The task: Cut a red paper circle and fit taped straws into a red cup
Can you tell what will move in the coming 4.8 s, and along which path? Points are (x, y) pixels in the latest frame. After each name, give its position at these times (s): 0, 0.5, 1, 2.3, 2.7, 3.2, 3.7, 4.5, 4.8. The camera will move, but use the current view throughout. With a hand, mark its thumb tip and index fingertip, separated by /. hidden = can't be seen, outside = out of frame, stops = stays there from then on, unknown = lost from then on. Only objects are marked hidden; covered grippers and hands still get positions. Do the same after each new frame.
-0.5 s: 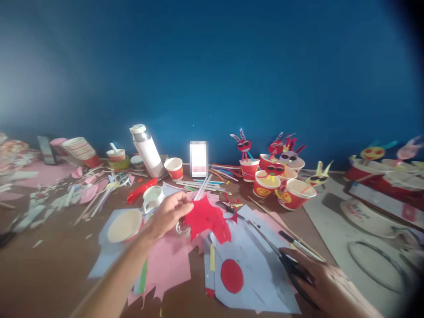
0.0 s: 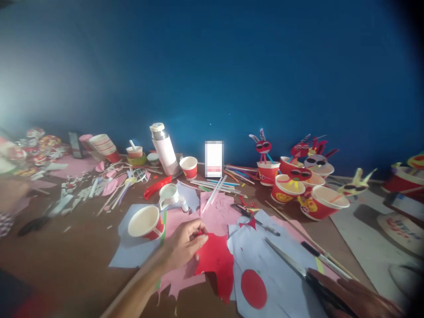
jagged red paper sheet: (216, 260) (231, 230) (236, 232) (239, 237) (239, 237) (233, 231) stops
thin red paper offcut: (250, 222) (250, 222) (255, 204) (247, 196) (253, 199) (228, 247) (234, 282) hidden hidden
left hand: (207, 234)/(206, 236) (220, 222)/(216, 223) (221, 221)/(221, 221) (219, 231)/(224, 237) (218, 231)/(223, 234) (240, 257)/(243, 251) (234, 295)/(232, 304) outside outside

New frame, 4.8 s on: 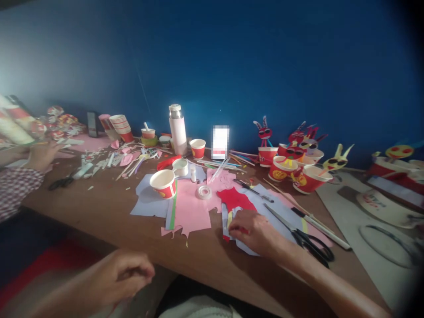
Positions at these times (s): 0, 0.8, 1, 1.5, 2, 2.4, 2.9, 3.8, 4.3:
jagged red paper sheet: (235, 200) (235, 200) (235, 200) (235, 200) (233, 196) (265, 171) (244, 178) stops
black pen: (255, 192) (255, 192) (255, 192) (255, 192) (255, 192) (255, 192) (255, 187) (246, 200) (245, 199)
left hand: (144, 278)/(144, 280) (219, 252)/(222, 251) (220, 245)/(225, 250) unknown
right hand: (232, 229)/(230, 233) (235, 241)/(232, 249) (230, 240)/(229, 246) (251, 210)/(253, 208) (263, 204)/(261, 210) (281, 182)/(277, 180) (266, 191)/(264, 190) (262, 195)/(259, 197) (257, 183)/(252, 187)

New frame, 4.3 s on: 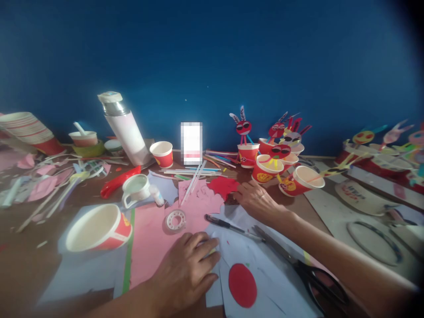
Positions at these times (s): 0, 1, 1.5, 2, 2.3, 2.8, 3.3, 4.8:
black pen: (233, 228) (233, 228) (230, 232) (234, 232) (235, 232) (235, 230) (231, 228) (227, 219)
small yellow paper scrap: (230, 208) (205, 251) hidden hidden hidden hidden hidden hidden
left hand: (215, 274)/(222, 259) (206, 266)/(198, 281) unknown
right hand: (242, 196)/(237, 200) (201, 264)/(203, 265) (240, 239)/(236, 244) (245, 246)/(241, 249) (247, 243)/(243, 248) (242, 243)/(237, 247) (241, 241)/(236, 245) (178, 178)/(177, 179)

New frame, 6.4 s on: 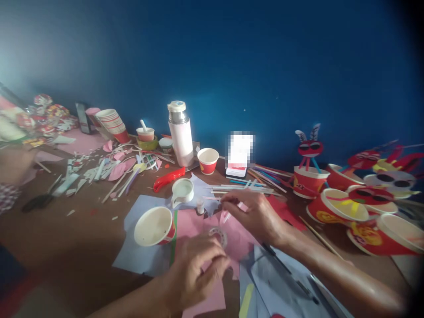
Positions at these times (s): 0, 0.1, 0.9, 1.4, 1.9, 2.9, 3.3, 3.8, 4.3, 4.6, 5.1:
bunch of white straws: (246, 188) (246, 188) (246, 188) (246, 188) (246, 188) (250, 202) (252, 195) (252, 195) (253, 187) (272, 185) (319, 199)
thin white paper strip: (212, 200) (220, 229) hidden hidden hidden hidden hidden hidden hidden hidden hidden
left hand: (225, 257)/(227, 268) (222, 239)/(222, 240) outside outside outside (240, 249)/(229, 260) (242, 248)/(232, 263) (238, 245)/(227, 257) (236, 242)/(225, 253) (236, 241)/(225, 252) (259, 231)/(256, 224)
right hand: (226, 202)/(221, 204) (226, 228)/(219, 229) outside outside (268, 306)/(254, 303) (264, 200)/(258, 199) (280, 207)/(274, 199) (251, 186)/(248, 186) (258, 182)/(256, 181) (267, 181)/(266, 181) (283, 187)/(281, 190)

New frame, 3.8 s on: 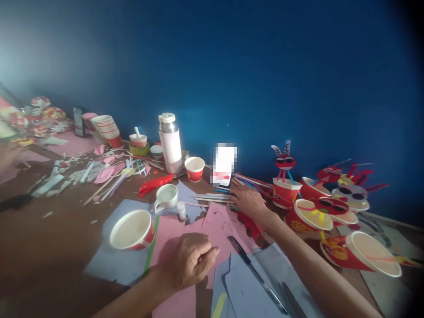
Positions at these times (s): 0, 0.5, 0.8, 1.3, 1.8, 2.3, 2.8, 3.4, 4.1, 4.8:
bunch of white straws: (215, 198) (225, 192) (236, 189) (258, 198) (274, 213) (264, 205) (268, 208) (274, 204) (327, 198) (362, 208)
left hand: (212, 250)/(199, 261) (210, 247)/(197, 257) (210, 246)/(197, 256) (226, 233)/(227, 228) (242, 201)/(235, 205) (235, 201)/(233, 201) (239, 207)/(234, 204) (236, 205)/(232, 203) (219, 192)/(220, 190) unknown
right hand: (232, 195)/(230, 195) (238, 191)/(237, 189) (245, 190)/(245, 189) (255, 195)/(255, 198) (255, 213)/(256, 218) (252, 210)/(253, 215) (249, 216)/(247, 227) (256, 212)/(255, 224) (268, 205)/(266, 215) (276, 206)/(271, 216)

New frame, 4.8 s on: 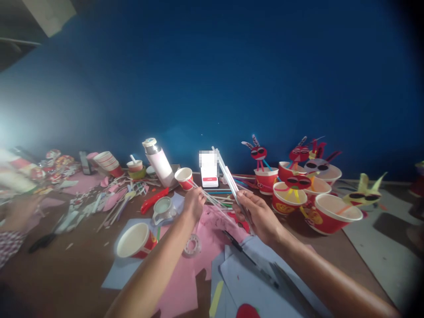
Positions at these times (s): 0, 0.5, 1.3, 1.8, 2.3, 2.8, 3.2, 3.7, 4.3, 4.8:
bunch of white straws: (229, 179) (217, 195) (233, 179) (222, 193) (214, 201) (216, 197) (217, 197) (220, 199) (224, 194) (217, 204)
right hand: (236, 193)/(239, 203) (222, 208)/(224, 213) (238, 190)/(235, 198) (230, 200)/(229, 211) (221, 210)/(222, 219) (223, 206)/(224, 214) (223, 207)/(221, 209) (226, 202)/(228, 212) (233, 196)/(237, 214) (222, 210)/(218, 212)

